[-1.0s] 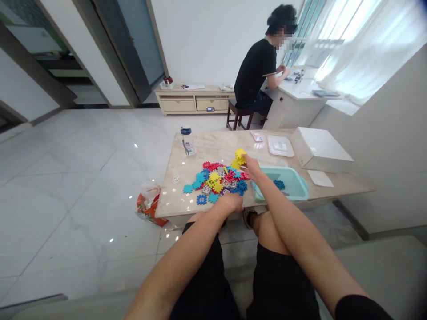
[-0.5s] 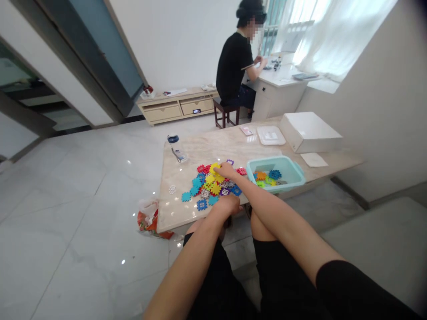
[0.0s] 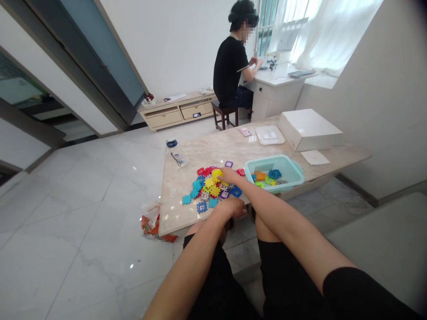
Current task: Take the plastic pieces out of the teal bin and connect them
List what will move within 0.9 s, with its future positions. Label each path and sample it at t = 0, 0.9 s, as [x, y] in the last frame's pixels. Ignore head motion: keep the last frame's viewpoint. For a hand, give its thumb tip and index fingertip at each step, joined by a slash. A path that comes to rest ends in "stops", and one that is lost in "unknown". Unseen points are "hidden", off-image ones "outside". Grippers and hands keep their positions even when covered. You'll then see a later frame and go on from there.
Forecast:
bunch of yellow plastic pieces: [219, 174] [228, 173]
left hand: [247, 213]/[242, 213] [259, 206]/[254, 205]

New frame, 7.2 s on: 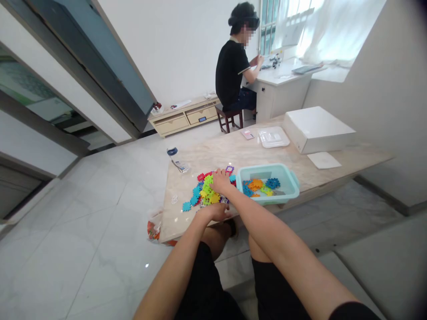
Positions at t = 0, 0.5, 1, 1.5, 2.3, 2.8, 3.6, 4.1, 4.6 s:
left hand: [231, 217]/[230, 211] [239, 213]/[236, 209] [236, 211]/[234, 209] [237, 211]/[235, 211] stops
right hand: [212, 184]/[213, 176] [250, 170]/[248, 167] [265, 177]/[265, 176] [261, 189]/[257, 180] [256, 195]/[254, 185] unknown

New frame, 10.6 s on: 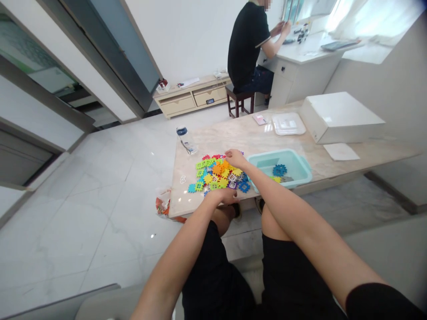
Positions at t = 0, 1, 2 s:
bunch of green and gray plastic pieces: [282, 180] [282, 180] [270, 178]
right hand: [228, 159]/[225, 156] [275, 176]/[271, 171] [272, 187]/[270, 181]

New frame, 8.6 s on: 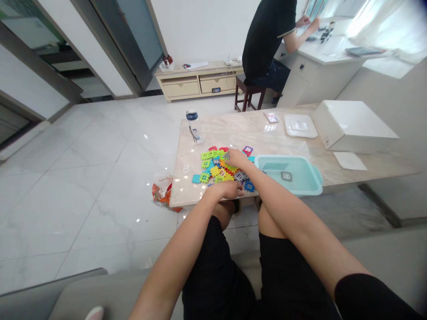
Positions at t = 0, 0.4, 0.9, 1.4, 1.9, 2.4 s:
gray square plastic piece: [286, 176] [286, 176] [287, 172] [288, 168] [289, 164] [279, 174]
left hand: [243, 194]/[241, 195] [241, 194]/[238, 194] [238, 193]/[234, 193] [252, 188]/[246, 189] stops
right hand: [226, 162]/[228, 155] [223, 163]/[226, 152] [245, 145]/[246, 140] [286, 180]/[283, 173] [284, 174]/[282, 172] [278, 177]/[271, 170]

